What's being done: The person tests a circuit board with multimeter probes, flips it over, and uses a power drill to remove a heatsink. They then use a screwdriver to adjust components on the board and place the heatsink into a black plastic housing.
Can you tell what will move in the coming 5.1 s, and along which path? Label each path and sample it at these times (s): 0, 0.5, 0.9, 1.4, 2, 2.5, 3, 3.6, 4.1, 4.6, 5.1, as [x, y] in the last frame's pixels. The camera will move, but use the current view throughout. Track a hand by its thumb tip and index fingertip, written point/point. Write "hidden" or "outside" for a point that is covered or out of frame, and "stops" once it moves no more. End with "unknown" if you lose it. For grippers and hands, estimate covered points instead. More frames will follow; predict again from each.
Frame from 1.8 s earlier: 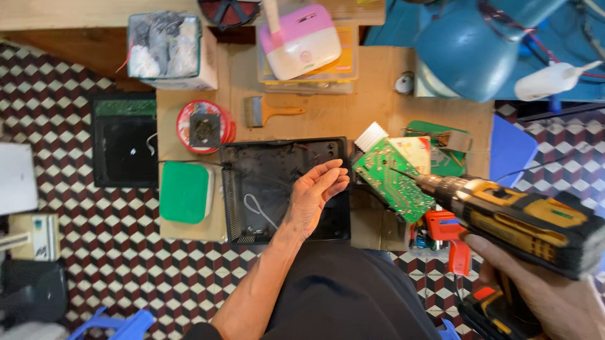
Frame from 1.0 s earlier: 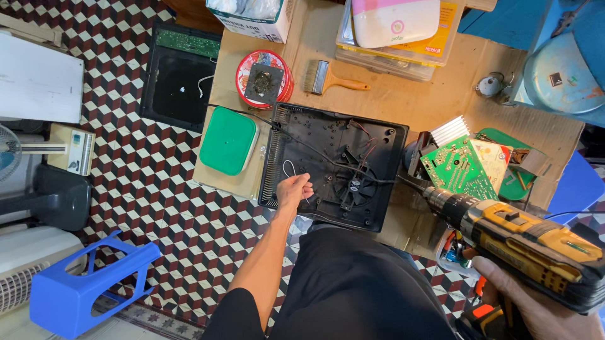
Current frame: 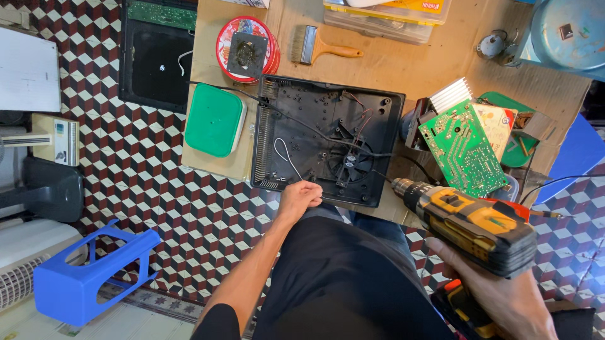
yellow and black cordless drill: [468, 225] [512, 246] outside [564, 212] [577, 155] [567, 152] [570, 154] [570, 160] [567, 162] [572, 162] outside
silver finned heatsink: [451, 96] [451, 96] [451, 96] [461, 89] [451, 92] [445, 89] [446, 91] [446, 92] [446, 91] [445, 90] [447, 85]
left hand: [319, 190]/[319, 188] [309, 156]/[311, 163] [418, 126]/[417, 106] [451, 157]/[456, 86] [455, 147]/[434, 77] [454, 144]/[429, 77] [454, 145]/[429, 78] [455, 144]/[426, 78] [454, 144]/[425, 78] [455, 143]/[425, 77] [454, 137]/[427, 71]
right hand: [434, 241]/[438, 227] [465, 259]/[472, 239] [546, 236]/[551, 221] [516, 223]/[514, 221] [522, 184]/[527, 147] [508, 177]/[521, 135] [512, 177]/[517, 145] [507, 183]/[521, 152] [505, 185]/[521, 152] [501, 184]/[516, 147] [573, 237]/[583, 229]

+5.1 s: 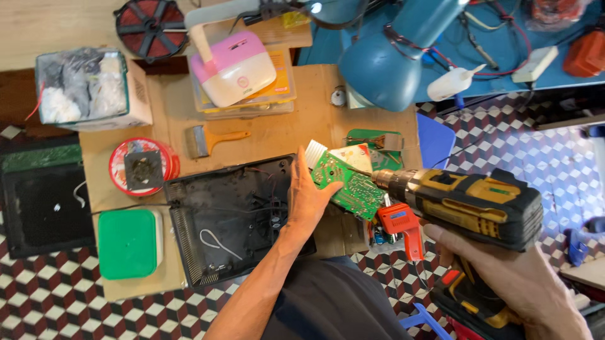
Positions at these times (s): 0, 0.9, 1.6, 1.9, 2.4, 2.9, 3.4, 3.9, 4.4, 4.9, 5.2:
yellow and black cordless drill: [468, 205] [461, 130] [398, 127] [404, 129] stops
green circuit board: [347, 186] [350, 186] [351, 184] [353, 184] [340, 189] [354, 192] [355, 199] [349, 202] [348, 203] stops
silver finned heatsink: [315, 153] [347, 138] [336, 134] [328, 144] [315, 165] [310, 166] [226, 235] [195, 272] [204, 269] [218, 261] [218, 266]
left hand: [341, 184]/[298, 146] [343, 183]/[302, 142] [341, 185]/[293, 147] [342, 184]/[295, 147] [307, 166]/[296, 159] [294, 168]/[292, 161] [214, 242]/[209, 235] [186, 277]/[177, 275] [194, 271]/[187, 265] [204, 266]/[200, 261] [190, 266]/[187, 260]
right hand: [435, 233]/[440, 222] [459, 125]/[444, 130] [390, 128]/[391, 122] [403, 149]/[407, 131] [346, 215]/[353, 165] [353, 217]/[367, 168] [352, 225]/[365, 175] [350, 226]/[354, 179] [349, 227]/[354, 179] [347, 228]/[350, 178] [346, 225]/[348, 176]

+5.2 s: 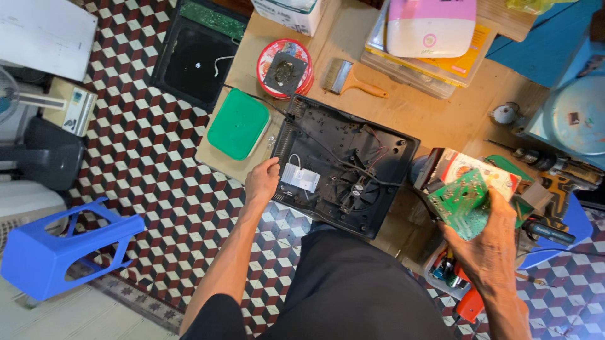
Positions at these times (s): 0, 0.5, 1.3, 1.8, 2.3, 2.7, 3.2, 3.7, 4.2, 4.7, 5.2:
green circuit board: [463, 203] [453, 196] [451, 196] [449, 194] [448, 195] [454, 194] [459, 197] [448, 197] stops
left hand: [277, 166]/[276, 160] [429, 155]/[442, 158] [444, 155]/[446, 168] [450, 158]/[451, 168] [451, 156]/[452, 166] [452, 163]/[452, 148] [451, 175]/[464, 161] [444, 167]/[441, 163] [453, 169]/[447, 162] [326, 207]/[324, 210] [323, 205]/[322, 209]

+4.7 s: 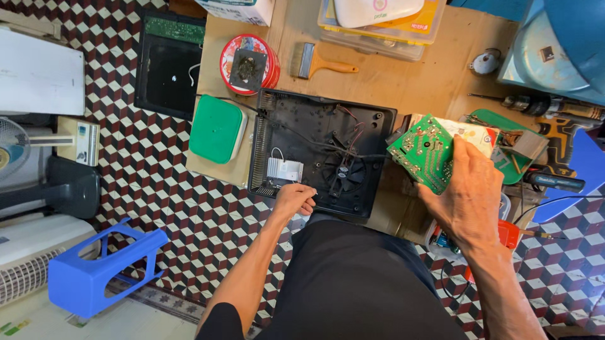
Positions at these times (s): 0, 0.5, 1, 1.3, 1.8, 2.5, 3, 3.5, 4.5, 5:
green circuit board: [427, 156] [425, 158] [430, 164] [435, 161] [441, 153] [414, 150] [406, 141] [429, 144] [422, 138] [409, 132]
red soldering gun: [508, 236] [508, 236] [508, 236] [508, 236] [508, 236] [508, 236] [508, 236] [508, 236] [505, 223] [508, 230]
left hand: [316, 189]/[316, 192] [312, 187]/[313, 191] [422, 163]/[420, 150] [421, 157]/[421, 147] [363, 154]/[371, 141] [395, 172]/[395, 165] [381, 157]/[379, 156] [394, 147]/[387, 140] [402, 145]/[394, 136] [391, 141]/[382, 133]
right hand: [422, 188]/[457, 136] [421, 193]/[455, 141] [416, 196]/[459, 145] [418, 194]/[462, 144] [421, 186]/[477, 144] [399, 183]/[449, 133] [392, 170]/[460, 135] [430, 206]/[492, 190] [478, 248]/[509, 249] [491, 247]/[480, 248]

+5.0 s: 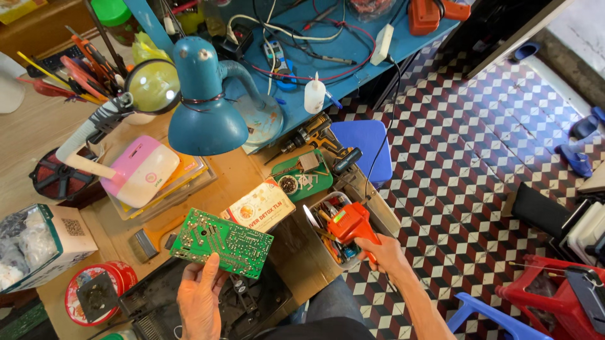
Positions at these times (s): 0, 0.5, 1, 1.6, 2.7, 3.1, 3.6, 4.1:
green circuit board: [222, 243] [223, 237] [223, 241] [227, 246] [235, 235] [236, 237] [232, 239] [230, 237]
red soldering gun: [351, 224] [375, 97] [351, 58] [347, 68] stops
yellow utility knife: [327, 236] [327, 236] [327, 236] [327, 236] [327, 236] [324, 233] [347, 216] [348, 213]
left hand: [213, 261]/[209, 260] [218, 242]/[210, 242] [220, 248]/[209, 241] [223, 258]/[212, 256] [227, 251]/[222, 251] [227, 253]/[224, 252] [223, 254]/[220, 254] [221, 253]/[220, 251]
right hand: [360, 242]/[363, 246] [380, 123]/[387, 133] [357, 79]/[362, 89] [327, 97]/[337, 68] [344, 239]/[349, 227] [332, 241]/[337, 232] [343, 229]/[350, 224] [322, 224]/[325, 224]

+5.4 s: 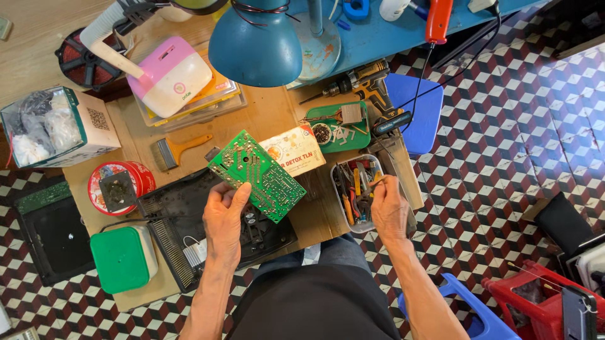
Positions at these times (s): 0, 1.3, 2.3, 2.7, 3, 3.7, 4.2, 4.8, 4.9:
green circuit board: [257, 176] [278, 170] [279, 168] [281, 168] [286, 169] [320, 171] [315, 172] [308, 176] [306, 177]
metal tweezers: hidden [328, 140] [298, 136] [302, 135] [306, 134] [218, 230] [233, 238] [231, 235] [217, 234]
left hand: [245, 188]/[240, 179] [260, 173]/[263, 170] [264, 170]/[266, 168] [266, 171]/[268, 169] [273, 172]/[274, 169] [312, 178]/[308, 171] [306, 182]/[305, 175] [298, 190]/[302, 181] [297, 191]/[299, 181]
right hand: [382, 184]/[380, 184] [311, 139]/[300, 137] [280, 144]/[281, 138] [284, 143]/[285, 136] [289, 136]/[290, 129] [216, 249]/[219, 242] [233, 252]/[239, 243] [233, 248]/[236, 240] [218, 251]/[224, 244]

